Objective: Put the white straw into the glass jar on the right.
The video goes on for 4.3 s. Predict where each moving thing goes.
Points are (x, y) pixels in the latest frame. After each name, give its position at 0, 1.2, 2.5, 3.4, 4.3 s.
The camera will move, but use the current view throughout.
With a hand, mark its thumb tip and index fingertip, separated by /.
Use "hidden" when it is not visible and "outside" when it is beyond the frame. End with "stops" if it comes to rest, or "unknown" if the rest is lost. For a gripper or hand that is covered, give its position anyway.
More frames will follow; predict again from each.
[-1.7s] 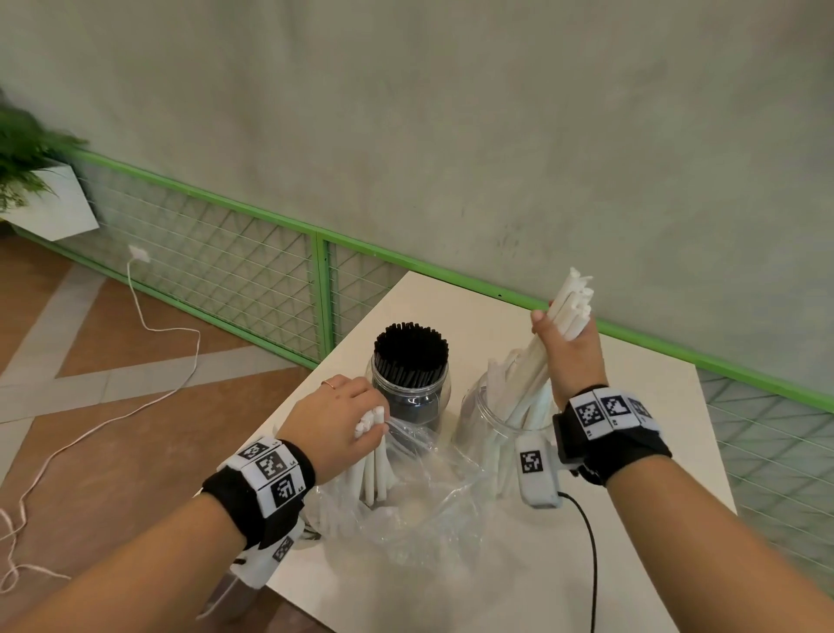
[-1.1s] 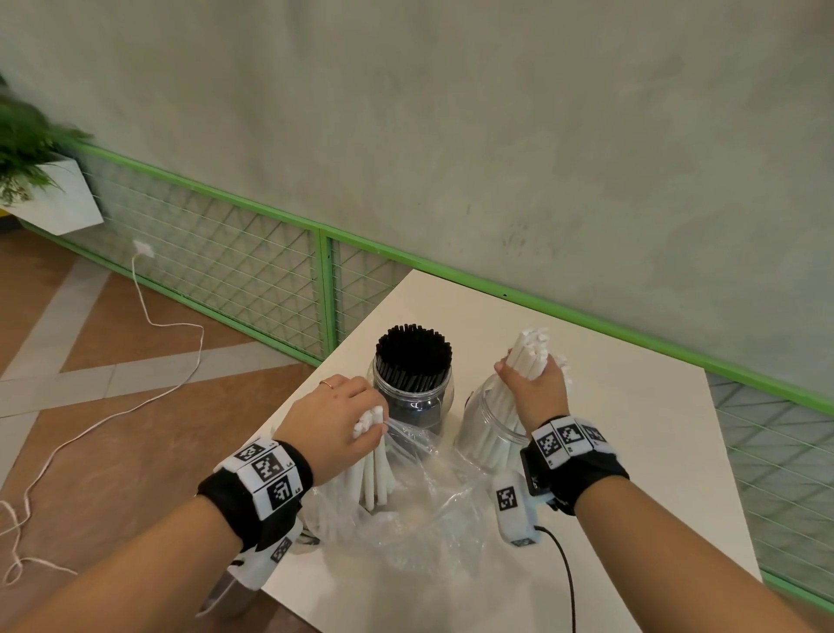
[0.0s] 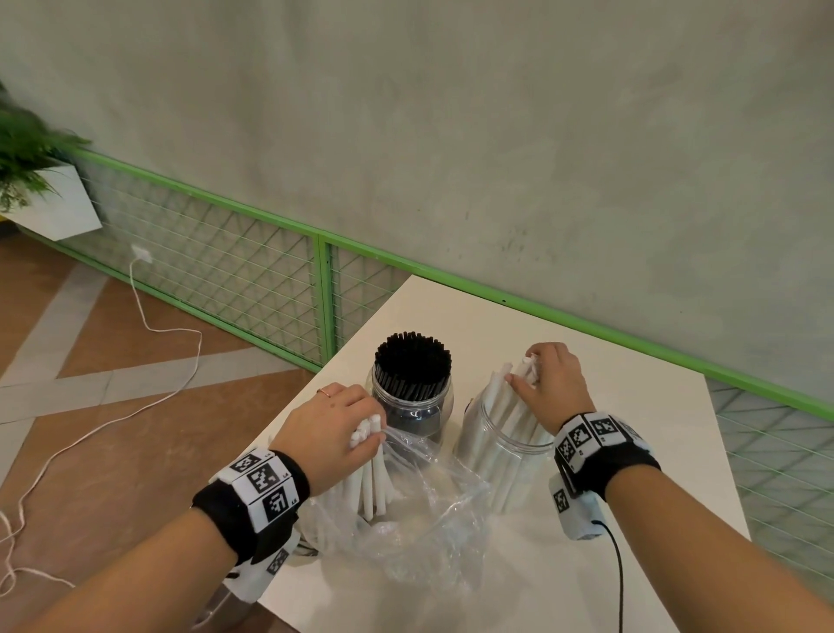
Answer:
bunch of white wrapped straws: (367, 476) (364, 478) (353, 483) (339, 489) (347, 485)
bunch of white wrapped straws: hidden hidden hidden (450, 431) (515, 406)
left hand: (384, 433)/(382, 428) (380, 436)/(379, 430) (372, 444)/(371, 399) (361, 433)/(360, 425) (367, 433)/(365, 428)
right hand: (511, 378)/(527, 359) (518, 357)/(525, 338) (353, 462)/(355, 435) (448, 377)/(448, 379) (521, 356)/(542, 331)

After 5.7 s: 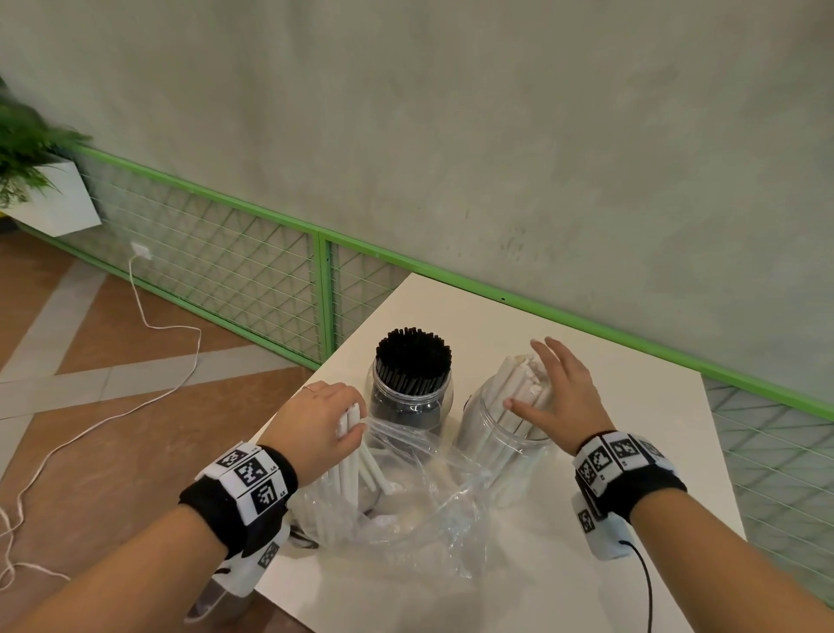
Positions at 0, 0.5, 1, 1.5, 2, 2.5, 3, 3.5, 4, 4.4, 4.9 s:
bunch of white wrapped straws: hidden hidden hidden hidden hidden hidden hidden (385, 460) (398, 454) (411, 463) (566, 338)
left hand: (366, 420)/(363, 416) (365, 420)/(363, 413) (365, 419)/(364, 411) (375, 427)/(377, 404) (363, 441)/(345, 382) (348, 435)/(358, 380) (354, 423)/(366, 404) (359, 424)/(364, 412) (360, 429)/(368, 422) (365, 428)/(373, 422) (366, 425)/(372, 422)
right hand: (506, 399)/(533, 343) (501, 373)/(506, 352) (518, 344)/(539, 312) (402, 409)/(399, 381) (336, 473)/(343, 409) (341, 453)/(346, 414) (351, 432)/(358, 425) (366, 424)/(378, 419) (383, 412)/(387, 405) (403, 415)/(401, 419) (581, 281)/(587, 276)

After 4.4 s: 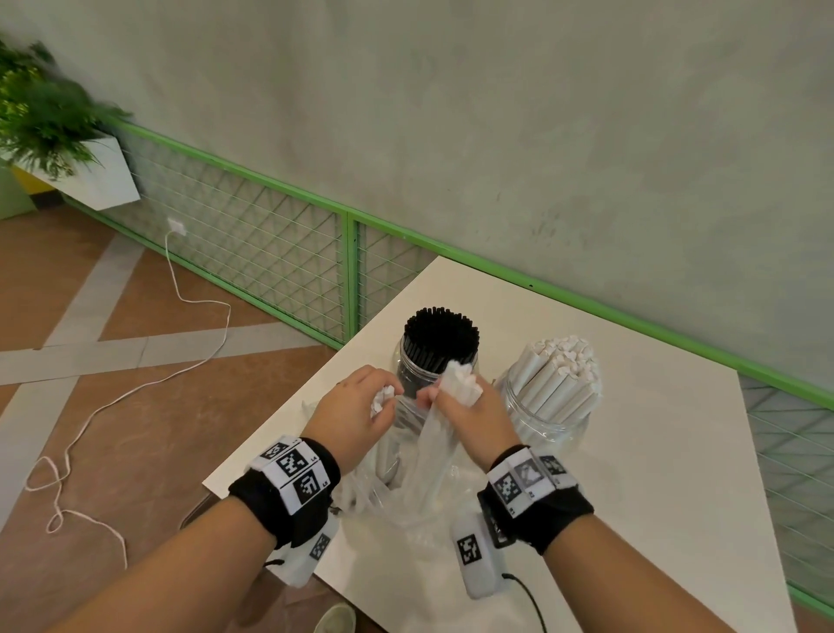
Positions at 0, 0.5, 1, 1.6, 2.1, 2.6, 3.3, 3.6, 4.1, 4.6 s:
bunch of white wrapped straws: (437, 437) (603, 321) (535, 395) hidden hidden hidden hidden hidden hidden hidden
left hand: (393, 402)/(401, 396) (395, 398)/(400, 395) (393, 397)/(399, 396) (391, 397)/(400, 393) (393, 395)/(400, 392) (395, 395)/(403, 393) (390, 394)/(398, 379) (399, 397)/(398, 384) (388, 427)/(382, 364) (375, 408)/(389, 374)
right hand: (430, 390)/(428, 395) (624, 262)/(630, 258) (520, 366)/(534, 345) (514, 369)/(526, 327) (519, 362)/(534, 334) (518, 366)/(539, 333) (533, 353)/(546, 322) (395, 434)/(410, 379) (353, 436)/(362, 391) (367, 417)/(368, 404)

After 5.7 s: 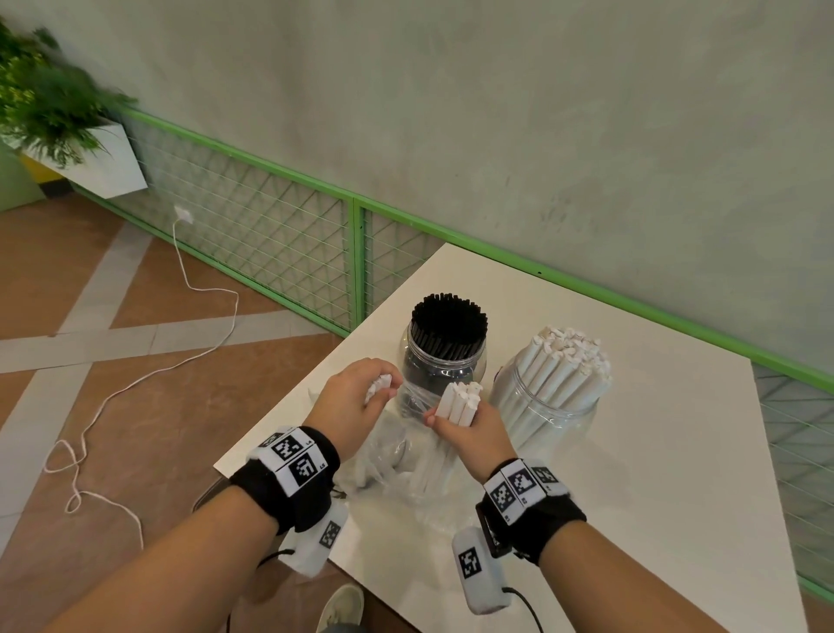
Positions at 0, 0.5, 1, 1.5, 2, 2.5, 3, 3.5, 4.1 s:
bunch of white wrapped straws: (444, 440) (569, 340) (593, 343) (570, 368) (564, 370) (553, 383) hidden hidden hidden
right hand: (425, 415)/(432, 410) (577, 293)/(570, 292) (593, 298)/(590, 296) (581, 292)/(588, 283) (559, 325)/(571, 303) (559, 329)/(548, 323) (540, 378)/(614, 342) (559, 355)/(603, 320) (523, 374)/(526, 323)

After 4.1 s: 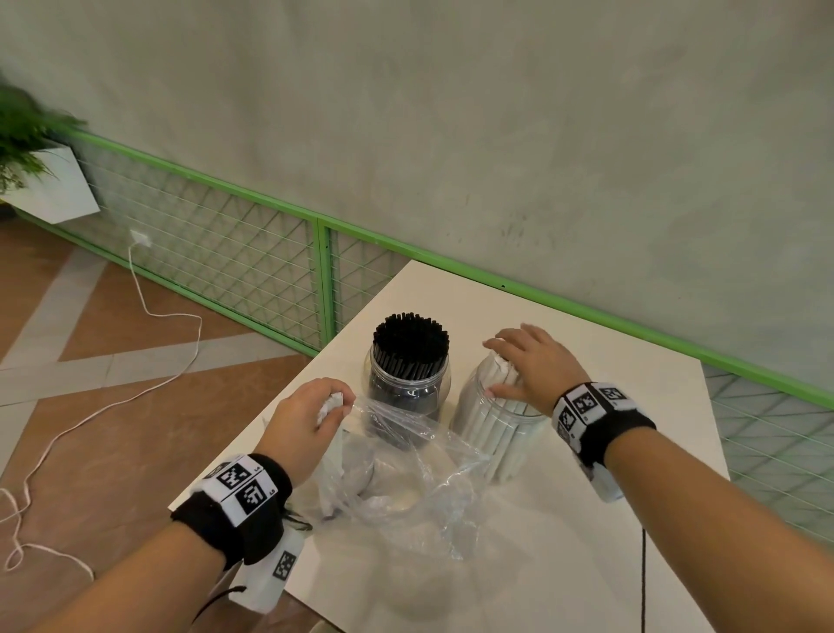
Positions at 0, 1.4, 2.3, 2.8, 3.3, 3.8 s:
bunch of white wrapped straws: (330, 456) (328, 456) (326, 453) (333, 445) (353, 424) (419, 463)
clear plastic bag: (401, 479) (401, 479) (401, 479) (401, 479) (401, 479) (366, 485)
left hand: (345, 404)/(354, 406) (343, 405)/(352, 408) (310, 349)/(334, 342) (314, 445)/(327, 391) (339, 471)/(296, 381) (344, 494)/(344, 430)
right hand: (485, 389)/(486, 339) (495, 361)/(519, 319) (301, 442)/(321, 408) (304, 429)/(315, 405) (329, 389)/(339, 381) (396, 440)/(414, 417)

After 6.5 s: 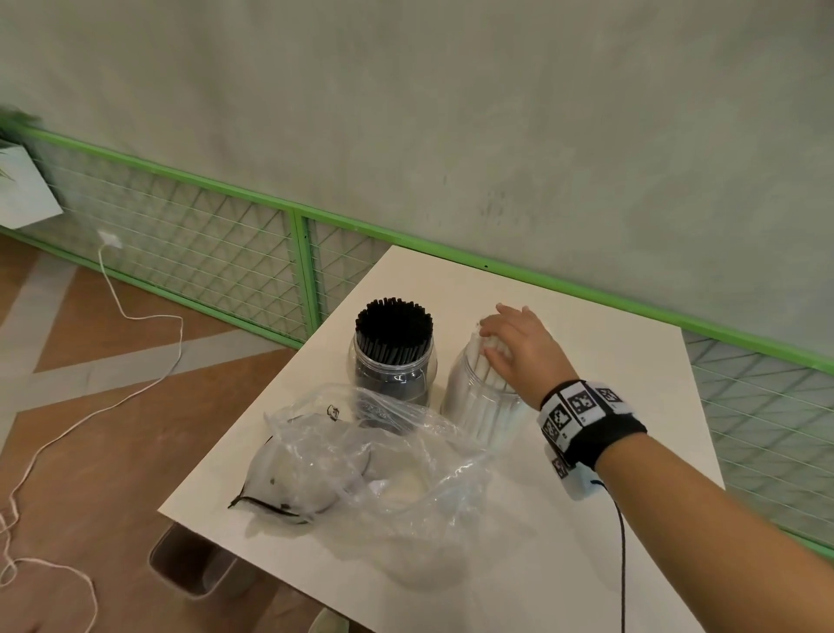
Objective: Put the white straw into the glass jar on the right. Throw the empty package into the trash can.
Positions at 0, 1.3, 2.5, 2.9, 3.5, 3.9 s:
clear plastic bag: (384, 470) (384, 470) (384, 470) (384, 470) (398, 463) (410, 457)

